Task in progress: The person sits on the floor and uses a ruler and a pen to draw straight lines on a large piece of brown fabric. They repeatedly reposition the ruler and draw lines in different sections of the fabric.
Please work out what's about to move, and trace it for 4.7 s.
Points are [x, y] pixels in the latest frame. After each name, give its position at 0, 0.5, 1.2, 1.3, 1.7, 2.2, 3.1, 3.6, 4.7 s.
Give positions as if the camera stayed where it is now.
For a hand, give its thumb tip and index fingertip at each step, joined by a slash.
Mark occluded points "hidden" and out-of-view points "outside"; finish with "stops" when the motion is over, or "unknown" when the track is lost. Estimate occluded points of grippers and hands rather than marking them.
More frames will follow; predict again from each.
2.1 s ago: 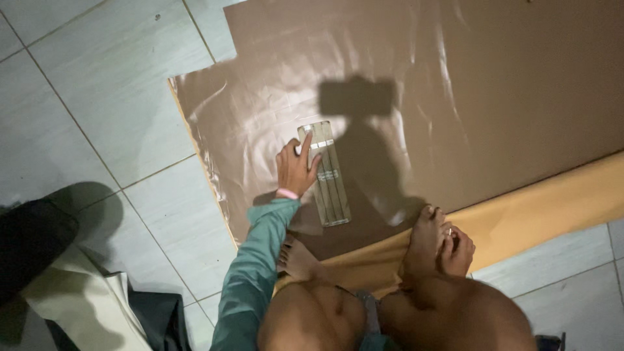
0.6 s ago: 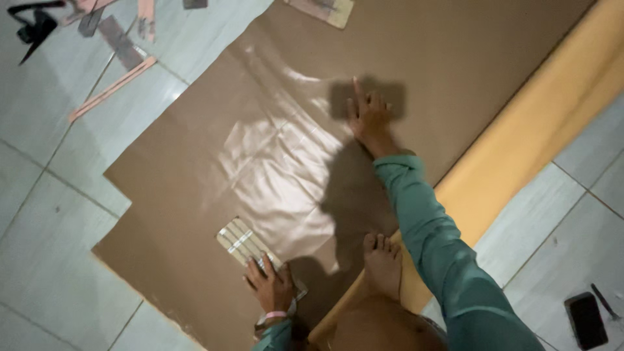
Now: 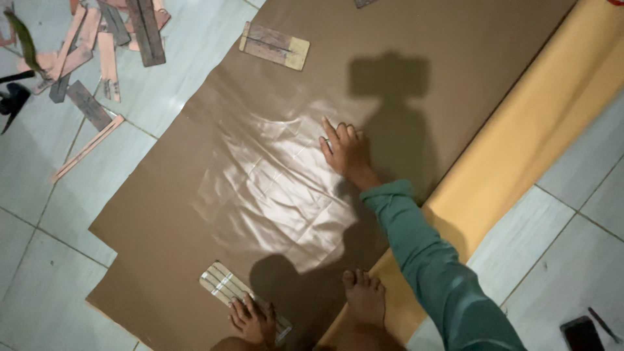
slotted cardboard ruler template with white tape: [242, 298] [242, 298] [242, 298] [242, 298] [242, 298] [242, 298] [210, 284] [207, 273] [205, 265]
small thin pen: [329, 144] [333, 141] [339, 136] [337, 134] hidden hidden hidden hidden hidden
left hand: [270, 298]/[241, 288] [262, 298]/[242, 284] [224, 287]/[199, 278] [230, 288]/[205, 281] [252, 269]/[231, 255] [208, 302]/[190, 296] [258, 289]/[229, 262] [257, 277]/[223, 246] [259, 282]/[225, 244]
right hand: [321, 140]/[324, 119] [341, 105]/[345, 84] [332, 133]/[337, 111] [332, 133]/[341, 108] [380, 117]/[393, 105] [308, 259]/[295, 234] [295, 296]/[280, 262] [286, 287]/[274, 254] [289, 279]/[277, 249]

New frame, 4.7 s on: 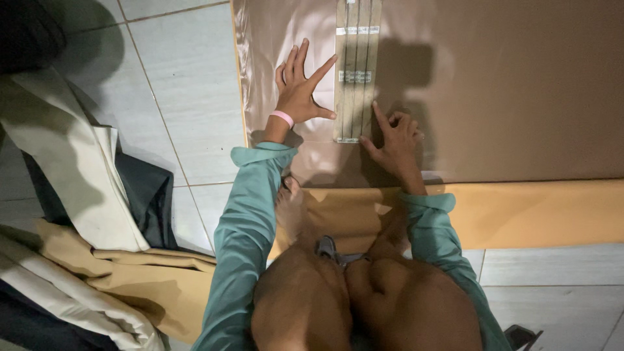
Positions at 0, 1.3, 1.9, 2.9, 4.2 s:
slotted cardboard ruler template with white tape: [357, 68] [354, 57] [338, 63] [340, 59] [344, 60]
small thin pen: hidden hidden [377, 9] [343, 151] [350, 102]
left hand: [334, 125]/[336, 59] [335, 125]/[335, 53] [324, 125]/[352, 53] [322, 121]/[353, 49] [326, 120]/[329, 55]
right hand: [362, 142]/[375, 107] [363, 140]/[376, 104] [388, 17]/[381, 8] [354, 166]/[342, 149] [358, 118]/[352, 106]

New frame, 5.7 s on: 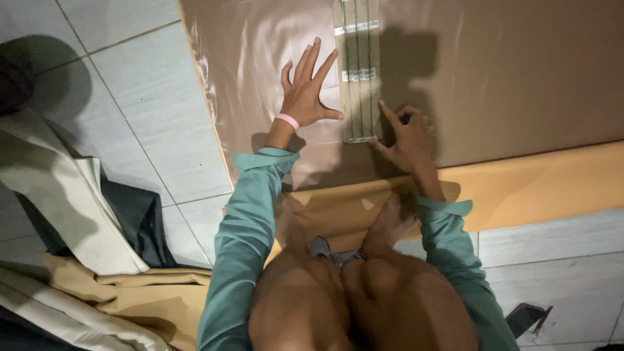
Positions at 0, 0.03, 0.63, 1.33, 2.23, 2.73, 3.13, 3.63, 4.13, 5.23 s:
slotted cardboard ruler template with white tape: [359, 66] [359, 66] [358, 67] [357, 67] [337, 74] [339, 78] [340, 80] [342, 79] [343, 79] [390, 67]
small thin pen: hidden hidden hidden hidden [377, 17] [358, 162] [364, 151] [357, 119] [349, 86] hidden
left hand: [343, 125]/[335, 52] [343, 125]/[335, 52] [343, 127]/[336, 53] [342, 130]/[333, 52] [325, 131]/[348, 56] [321, 133]/[349, 61] [321, 134]/[346, 60] [326, 130]/[325, 67] [327, 130]/[326, 66] [359, 98]/[342, 42]
right hand: [371, 145]/[384, 104] [371, 145]/[383, 105] [370, 145]/[383, 106] [368, 144]/[381, 105] [386, 36]/[378, 11] [372, 171]/[358, 147] [370, 165]/[361, 148] [354, 53]/[353, 46] [359, 98]/[353, 91] [400, 145]/[423, 103]

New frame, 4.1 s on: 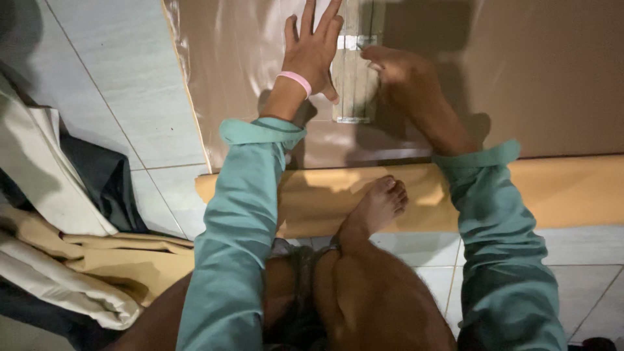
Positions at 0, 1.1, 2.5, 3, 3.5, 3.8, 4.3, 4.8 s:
slotted cardboard ruler template with white tape: [358, 41] [416, 29] [420, 26] [410, 32] [405, 36] [403, 36] stops
small thin pen: [364, 51] hidden hidden [488, 72] [443, 99] [421, 112] [424, 121] [420, 95]
left hand: [333, 102]/[338, 22] [374, 67]/outside [390, 76]/outside [378, 91]/outside [369, 91]/outside [368, 91]/outside [365, 88]/outside [372, 87]/outside
right hand: [374, 67]/[369, 58] [415, 126]/[449, 79] [418, 117]/[442, 80] [477, 81]/[483, 65] [460, 11]/outside [430, 137]/[426, 117] [435, 134]/[425, 115] unknown

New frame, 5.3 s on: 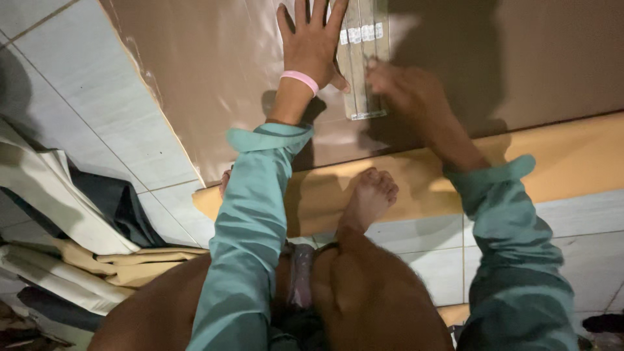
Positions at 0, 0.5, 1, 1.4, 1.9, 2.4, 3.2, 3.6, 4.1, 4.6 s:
slotted cardboard ruler template with white tape: [363, 34] [400, 38] [425, 27] [421, 24] [422, 18] [419, 20] [417, 32] stops
small thin pen: [371, 64] hidden hidden hidden hidden hidden hidden [425, 124] hidden hidden
left hand: [342, 90]/outside [376, 96]/[384, 7] [399, 80]/outside [398, 83]/outside [400, 87]/outside [398, 85]/outside [389, 86]/outside [387, 84]/outside [389, 83]/outside [390, 81]/outside
right hand: [381, 97]/[374, 85] [448, 101]/[453, 87] [429, 110]/[454, 64] [429, 109]/[453, 63] [427, 108]/[448, 62] [427, 105]/[450, 61] [458, 72]/[459, 36] [441, 140]/[429, 119] [464, 65]/[463, 47] unknown

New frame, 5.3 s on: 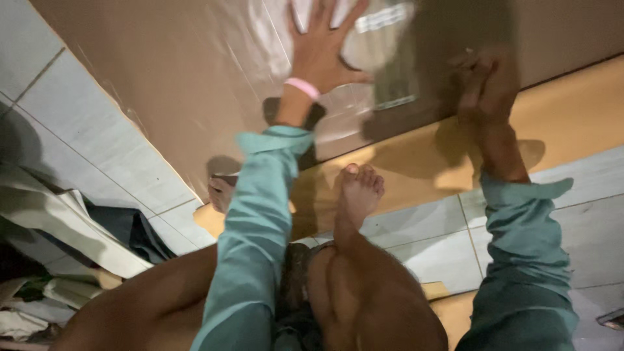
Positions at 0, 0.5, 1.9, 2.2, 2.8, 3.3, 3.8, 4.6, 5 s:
slotted cardboard ruler template with white tape: [386, 24] [421, 31] [410, 30] [409, 27] [394, 28] [393, 28] [387, 29] [392, 23] [433, 13]
small thin pen: [466, 59] hidden hidden hidden outside [443, 121] [434, 54] [422, 75] [482, 160]
left hand: [372, 80]/outside [365, 30]/outside [386, 51]/outside [387, 60]/outside [372, 76]/outside [373, 79]/outside [378, 88]/outside [382, 86]/outside [402, 81]/outside
right hand: [468, 63]/[468, 56] [445, 84]/[463, 39] [433, 82]/[447, 40] [433, 82]/[448, 39] outside [444, 134]/[435, 115] [445, 64]/[441, 49] [431, 91]/[424, 78] [484, 203]/[475, 194]

